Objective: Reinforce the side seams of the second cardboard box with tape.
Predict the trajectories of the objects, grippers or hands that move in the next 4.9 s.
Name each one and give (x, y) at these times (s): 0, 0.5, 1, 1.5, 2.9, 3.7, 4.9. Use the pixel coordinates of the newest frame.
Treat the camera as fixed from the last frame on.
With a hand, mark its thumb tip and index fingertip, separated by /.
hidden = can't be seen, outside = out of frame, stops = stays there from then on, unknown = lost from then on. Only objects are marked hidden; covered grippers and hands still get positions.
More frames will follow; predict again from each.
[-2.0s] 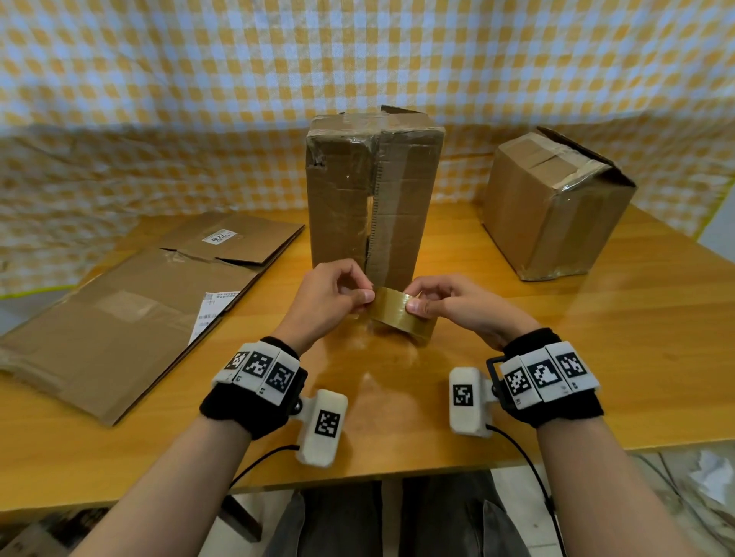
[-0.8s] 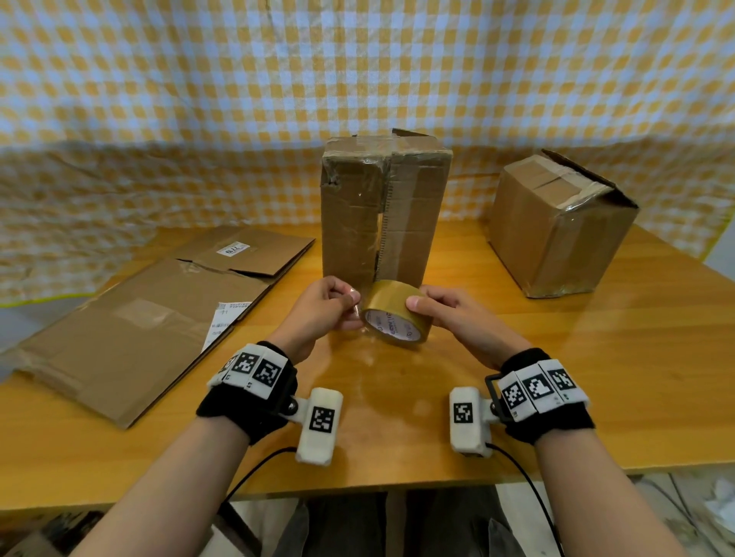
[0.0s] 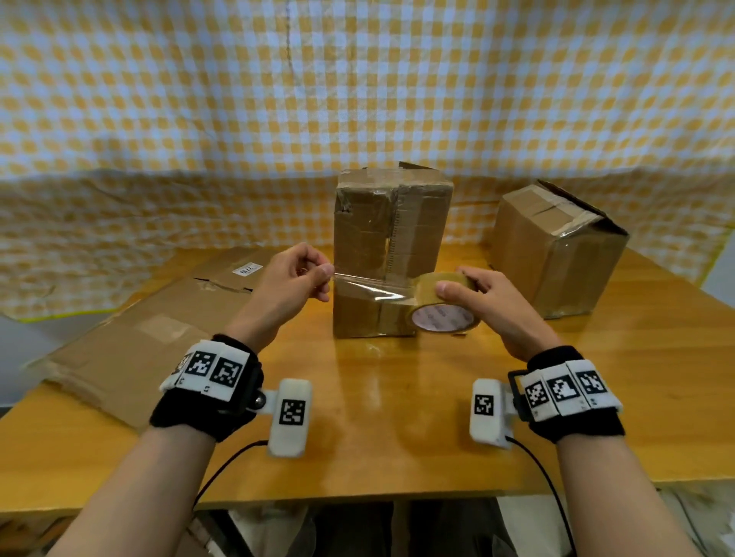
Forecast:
brown packing tape roll: (443, 303) (482, 199) (481, 180) (477, 184) (471, 182) stops
left hand: (327, 265)/(328, 268) (333, 180)/(332, 182) (355, 180)/(336, 168) (350, 181)/(349, 172) (343, 178)/(337, 162) (408, 190)/(403, 155) (424, 187)/(422, 185)
right hand: (435, 281)/(448, 299) (450, 198)/(483, 197) (446, 180)/(480, 173) (444, 184)/(475, 172) (440, 181)/(474, 168) (441, 179)/(471, 165) (435, 177)/(464, 164)

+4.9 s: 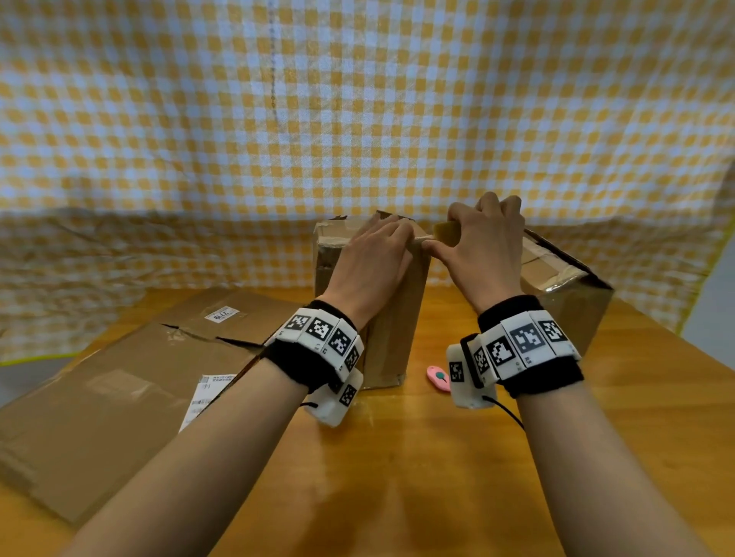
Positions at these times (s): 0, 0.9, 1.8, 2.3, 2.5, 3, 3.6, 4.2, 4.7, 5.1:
brown packing tape roll: (452, 234) (501, 243) (486, 250) (478, 249) (481, 249) (476, 269) (454, 247) (475, 261) stops
small pink cutter: (440, 378) (440, 378) (440, 378) (466, 343) (505, 295) (480, 245) (466, 248) (490, 299) (460, 403) (460, 403)
left hand: (408, 243)/(407, 240) (429, 245)/(424, 239) (469, 267)/(458, 238) (465, 266)/(454, 237) (466, 267)/(455, 238) (478, 265)/(487, 237) (463, 262)/(474, 241) (470, 271)/(477, 230) stops
right hand: (420, 233)/(449, 220) (467, 235)/(509, 222) (454, 359)/(443, 353) (462, 357)/(456, 340) (497, 297)/(488, 281) (474, 243)/(473, 236) (463, 242)/(468, 236) (484, 295)/(485, 290) (464, 355)/(465, 361) (467, 252)/(479, 242)

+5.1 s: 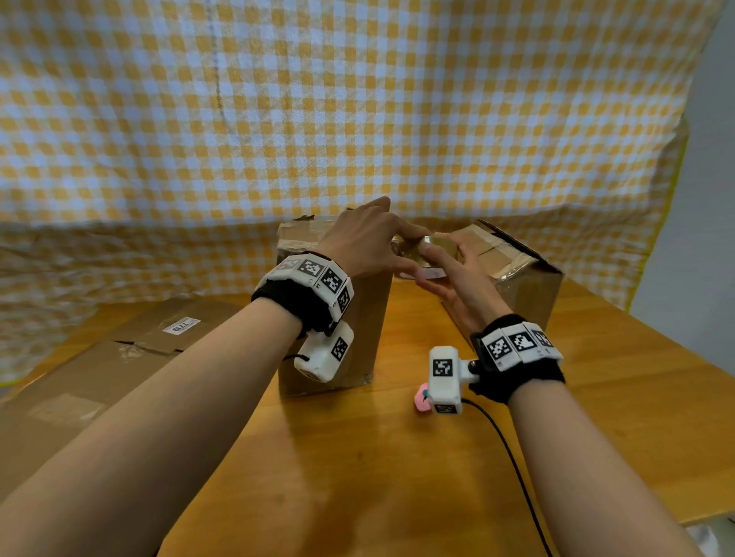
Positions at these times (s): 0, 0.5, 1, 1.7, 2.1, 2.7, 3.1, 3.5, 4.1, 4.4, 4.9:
brown packing tape roll: (425, 256) (430, 258) (442, 339) hidden hidden (439, 339) (439, 339) (439, 339) (430, 352) (427, 347) (393, 290)
narrow taped cardboard box: (338, 308) (338, 308) (338, 308) (338, 308) (330, 305) (314, 294) (329, 339) (331, 348) (332, 339) stops
left hand: (428, 266)/(432, 222) (423, 235)/(414, 212) (406, 248)/(408, 229) (405, 263)/(413, 205) (358, 265)/(356, 222) (305, 209)/(297, 213) (322, 287)/(316, 259) (337, 374)/(346, 315) (326, 365)/(332, 339) (304, 373)/(333, 337) (303, 369)/(332, 339)
right hand: (421, 246)/(434, 236) (423, 243)/(438, 238) (430, 345)/(451, 336) (385, 226)/(373, 233) (384, 230)/(370, 227) (371, 289)/(370, 278) (347, 311)/(349, 315) (361, 312)/(360, 325) (438, 356)/(433, 355) (432, 358)/(434, 350) (406, 304)/(405, 300)

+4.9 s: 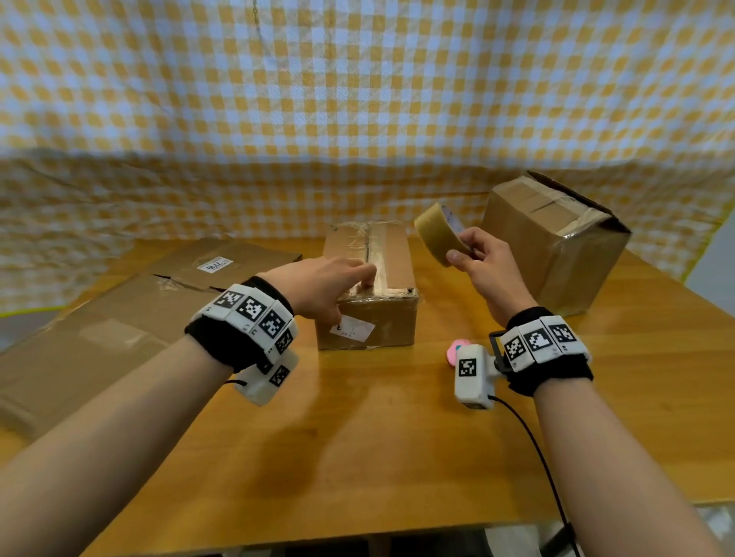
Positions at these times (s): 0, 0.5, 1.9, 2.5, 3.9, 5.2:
brown packing tape roll: (443, 234) (403, 232) (401, 234) (395, 236) (467, 303) (445, 288)
left hand: (336, 313)/(366, 286) (402, 260)/(381, 194) (395, 231)/(392, 226) (353, 217)/(360, 225) (341, 293)/(333, 287) (338, 300)/(337, 290)
right hand: (449, 255)/(449, 250) (418, 263)/(422, 255) (406, 254)/(409, 256) (397, 241)/(417, 249) (430, 290)/(465, 279) (414, 277)/(447, 281)

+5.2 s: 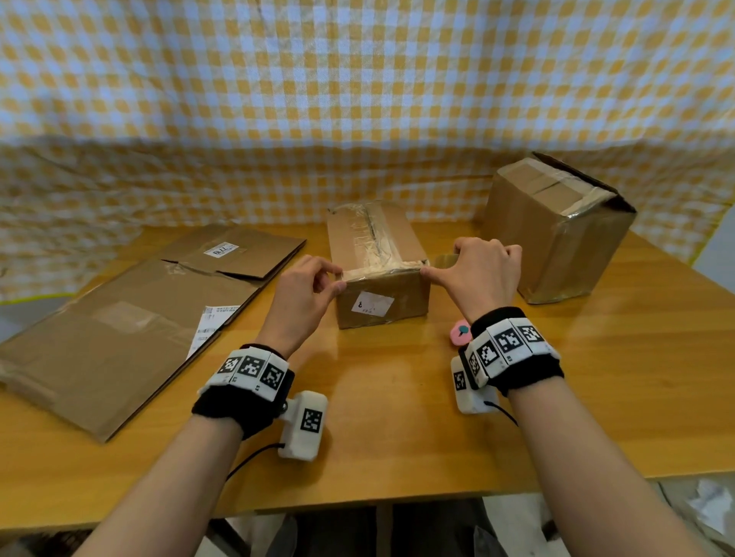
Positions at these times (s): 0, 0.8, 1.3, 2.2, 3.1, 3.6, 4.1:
left hand: (343, 281)/(342, 271) (372, 291)/(338, 282) (353, 283)/(335, 284) (373, 285)/(362, 281) (366, 281)/(388, 261) (352, 268)/(379, 257) (374, 279)/(394, 247)
right hand: (417, 258)/(451, 262) (418, 256)/(451, 263) (415, 257)/(447, 253) (417, 255)/(448, 237) (420, 251)/(458, 238) (430, 258)/(455, 252) (428, 260)/(457, 249)

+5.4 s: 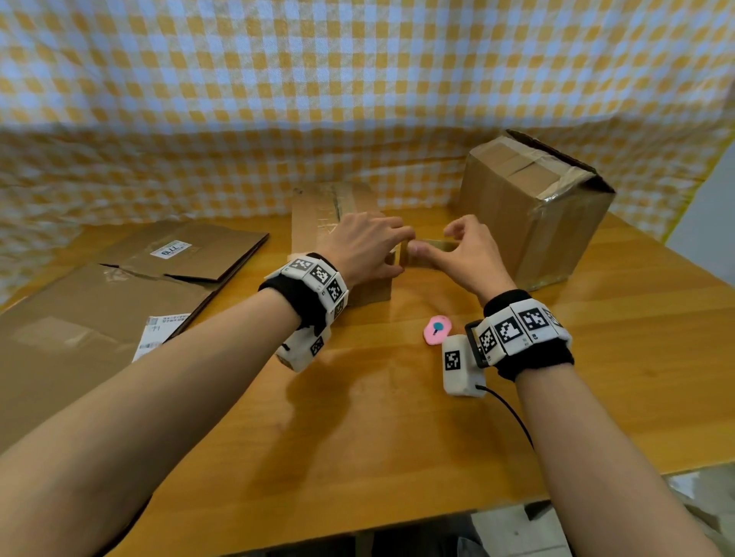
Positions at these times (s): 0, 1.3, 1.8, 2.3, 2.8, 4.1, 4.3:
brown packing tape roll: (430, 254) (418, 243) (399, 252) (408, 248) (423, 253) (456, 268) (450, 274)
small pink cutter: (438, 330) (419, 253) (409, 244) (409, 256) (426, 327) (422, 320) (422, 320)
right hand: (412, 236)/(446, 235) (421, 252)/(416, 254) (409, 235)/(416, 243) (410, 246)/(413, 250) (426, 330)/(436, 325) (445, 280)/(467, 267) (442, 289)/(453, 278)

